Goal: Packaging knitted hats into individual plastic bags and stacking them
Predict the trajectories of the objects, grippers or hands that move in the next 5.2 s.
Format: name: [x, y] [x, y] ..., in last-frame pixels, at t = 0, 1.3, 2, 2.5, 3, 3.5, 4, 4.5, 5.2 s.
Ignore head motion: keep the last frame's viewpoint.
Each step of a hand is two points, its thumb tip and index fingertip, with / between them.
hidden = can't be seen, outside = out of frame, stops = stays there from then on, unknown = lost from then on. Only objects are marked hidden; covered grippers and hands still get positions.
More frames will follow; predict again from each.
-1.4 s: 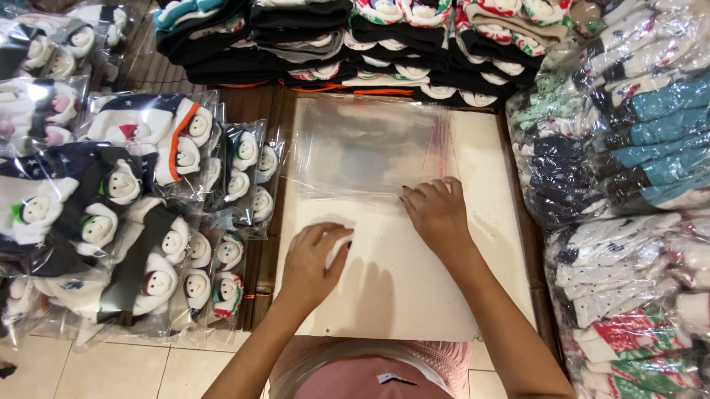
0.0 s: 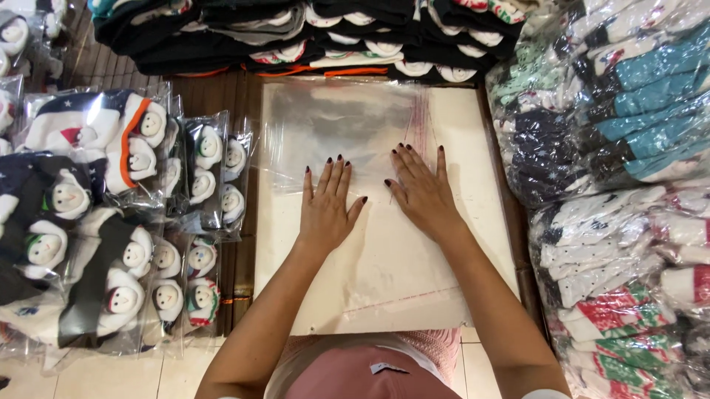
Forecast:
clear plastic bag: [383, 238] [366, 227] stops
red, green and white knitted hat with ears: [483, 6] outside outside [385, 120] [364, 151] [374, 154] [365, 158] [356, 156] [358, 153]
red and green snowman bootie: hidden outside hidden hidden [390, 149] [439, 143] [421, 150] [431, 147] [358, 192]
red and green snowman bootie: hidden outside hidden hidden [355, 172] [354, 174] [344, 173] [323, 171] [325, 174]
left hand: [366, 198]/[348, 165] [353, 190]/[341, 160] [355, 189]/[342, 160] [348, 177]/[335, 150] [367, 200]/[358, 169] [363, 199]/[354, 169] [354, 197]/[351, 171] [340, 178]/[325, 161] [343, 182]/[323, 158]
right hand: [387, 179]/[393, 153] outside outside [406, 137]/[395, 117] [400, 184]/[391, 158] [453, 151]/[453, 157] [432, 160]/[436, 162] [420, 166]/[436, 161] [377, 197]/[366, 194]

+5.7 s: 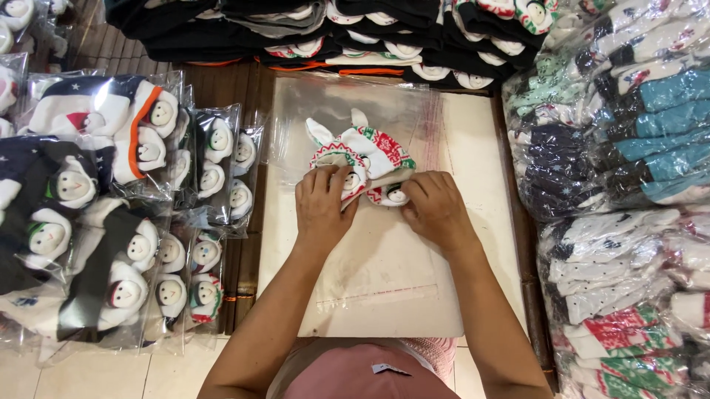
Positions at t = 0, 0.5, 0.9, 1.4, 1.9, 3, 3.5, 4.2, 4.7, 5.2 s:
red, green and white knitted hat with ears: [369, 155] [371, 155] [372, 157] [387, 155] [377, 164] [390, 157] [384, 155] [374, 163] [376, 168] [373, 172]
red and green snowman bootie: [389, 195] [389, 198] [392, 199] [395, 203] [397, 207] hidden hidden hidden hidden [398, 217]
red and green snowman bootie: [344, 174] [345, 174] [346, 175] [356, 172] [390, 169] [393, 188] [376, 194] [357, 215] [360, 221] [369, 219]
left hand: [359, 196]/[351, 168] [358, 197]/[352, 170] [358, 198]/[356, 168] [358, 204]/[355, 163] [366, 198]/[349, 158] [374, 176]/[368, 173] [367, 177]/[359, 172] [351, 194]/[350, 183] [354, 202]/[352, 189] [373, 234]/[375, 214]
right hand: [405, 198]/[402, 185] [400, 206]/[403, 194] [381, 204]/[403, 193] [363, 205]/[362, 178] [417, 179]/[409, 169] [377, 213]/[390, 213] [368, 213]/[364, 190] [359, 225]/[348, 200] [354, 230]/[353, 208] [420, 218]/[428, 176]

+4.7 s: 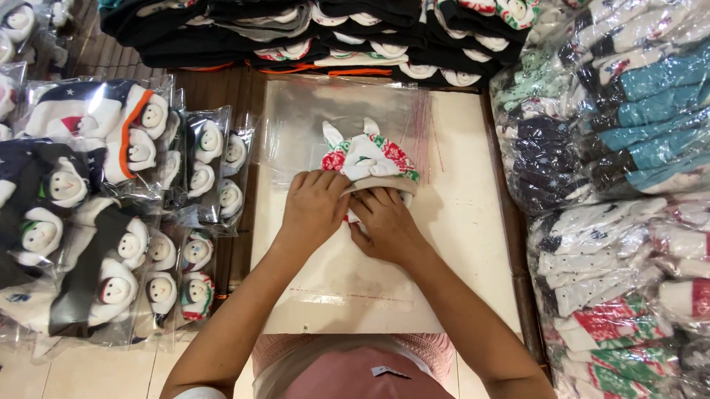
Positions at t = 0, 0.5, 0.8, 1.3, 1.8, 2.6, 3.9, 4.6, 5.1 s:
clear plastic bag: [355, 235] [355, 235] [355, 235] [355, 235] [355, 235] [355, 235] [355, 235] [379, 245] [380, 246]
red, green and white knitted hat with ears: [369, 162] [367, 166] [366, 165] [364, 167] [366, 165] [372, 171] [430, 127] [485, 256] [421, 259]
red and green snowman bootie: [355, 214] [363, 211] [358, 209] [357, 213] [357, 213] [365, 218] [442, 172] hidden hidden
left hand: [349, 196]/[347, 183] [367, 226]/[369, 206] [348, 214]/[356, 209] [353, 211]/[360, 189] [326, 203]/[312, 174] [355, 192]/[326, 166] [343, 302]/[345, 272] [370, 219]/[339, 165] [346, 224]/[347, 178]
right hand: [350, 224]/[348, 202] [414, 211]/[422, 169] [415, 209]/[419, 165] [405, 204]/[411, 178] [412, 186]/[420, 173] [395, 180]/[422, 171] [448, 152]/[453, 140] [503, 287]/[518, 265] [448, 297]/[449, 270]

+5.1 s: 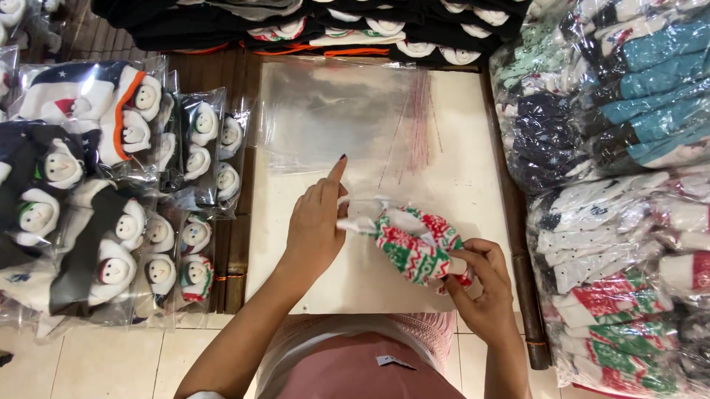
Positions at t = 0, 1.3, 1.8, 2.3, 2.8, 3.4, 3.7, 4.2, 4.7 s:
clear plastic bag: [372, 227] [379, 177] [405, 181] [367, 223] [360, 218] [359, 220] [356, 216] [356, 223] [357, 168]
red, green and white knitted hat with ears: [419, 244] [400, 198] [413, 188] [360, 202] [360, 202] [356, 202] [355, 203] [355, 206] [363, 158]
red and green snowman bootie: hidden hidden hidden [394, 235] [390, 242] [386, 249] [388, 244] [385, 249] [395, 171]
red and green snowman bootie: hidden hidden hidden [372, 244] [351, 253] [344, 253] [344, 252] [342, 255] [336, 170]
left hand: [342, 210]/[342, 162] [438, 279]/[450, 272] [439, 299]/[438, 244] [312, 231]/[314, 208] [329, 237]/[316, 209] [331, 245]/[294, 199] [347, 294]/[309, 236] [319, 268]/[310, 242] [297, 164]/[285, 103]
right hand: [447, 281]/[447, 254] [422, 256]/[436, 236] [449, 247]/[438, 222] [374, 252]/[385, 218] [364, 262]/[366, 232] [341, 285]/[353, 239] [393, 323]/[383, 304] [392, 262]/[411, 231] [437, 159]/[431, 136]

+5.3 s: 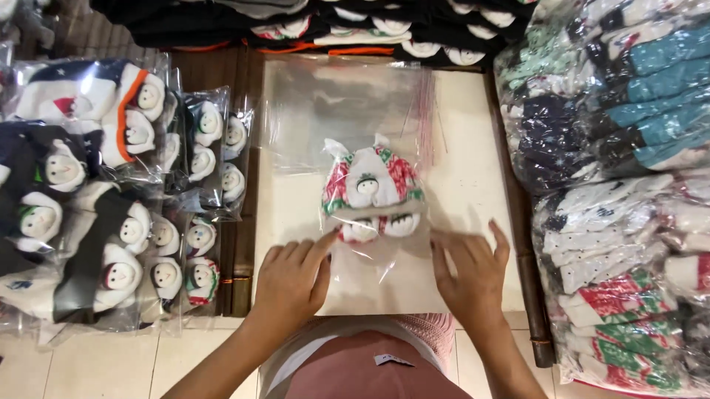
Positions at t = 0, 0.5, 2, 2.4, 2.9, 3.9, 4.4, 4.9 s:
clear plastic bag: [375, 211] [375, 211] [372, 206] [374, 204] [376, 192] [373, 201] [375, 188] [380, 177]
red, green and white knitted hat with ears: [372, 183] [379, 183] [368, 183] [370, 183] [373, 176] [371, 187] [375, 172] [381, 161]
red and green snowman bootie: [402, 224] [397, 230] [396, 225] [398, 226] [403, 219] [397, 233] [406, 210] [415, 197]
red and green snowman bootie: [358, 229] [365, 234] [355, 231] [357, 231] [356, 220] [355, 234] [358, 209] [360, 196]
left hand: [327, 261]/[337, 228] [363, 201]/[365, 160] [308, 243]/[312, 233] [320, 246]/[323, 241] [314, 229]/[316, 223] [308, 250]/[313, 243] [306, 217]/[311, 220] [304, 213]/[305, 204]
right hand: [436, 242]/[434, 232] [410, 195]/[421, 151] [445, 236]/[439, 230] [433, 236]/[429, 232] [448, 229]/[443, 223] [440, 245]/[438, 242] [451, 225]/[449, 220] [455, 213]/[453, 210]

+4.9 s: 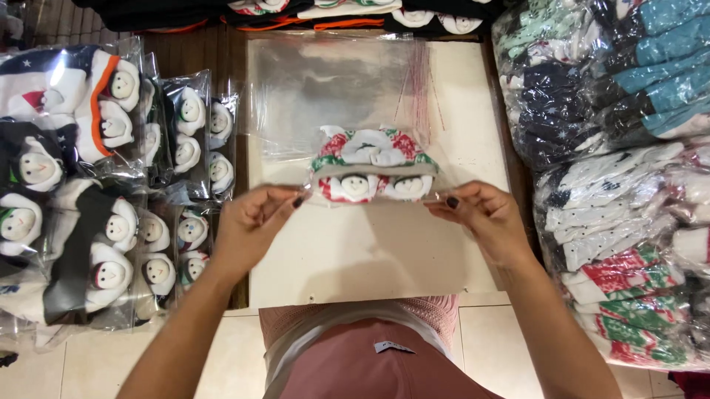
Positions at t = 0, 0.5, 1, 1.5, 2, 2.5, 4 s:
clear plastic bag: [372, 166] [370, 198] [371, 183] [327, 135] outside outside outside
red, green and white knitted hat with ears: [372, 150] [369, 188] [371, 179] [327, 137] outside outside outside
red and green snowman bootie: [408, 186] [400, 232] [401, 222] [373, 207] [14, 139] [12, 139] [6, 138]
red and green snowman bootie: [352, 187] [357, 235] [356, 230] [307, 218] outside outside outside
left hand: [294, 208]/[295, 198] [308, 237]/[305, 215] [323, 230]/[319, 207] [254, 196]/[238, 159] outside outside [341, 246]/[328, 208]
right hand: [451, 201]/[449, 197] [444, 223]/[440, 211] [426, 220]/[429, 195] [421, 213]/[432, 174] [436, 218]/[433, 200] [443, 224]/[438, 208] [429, 208]/[420, 197]

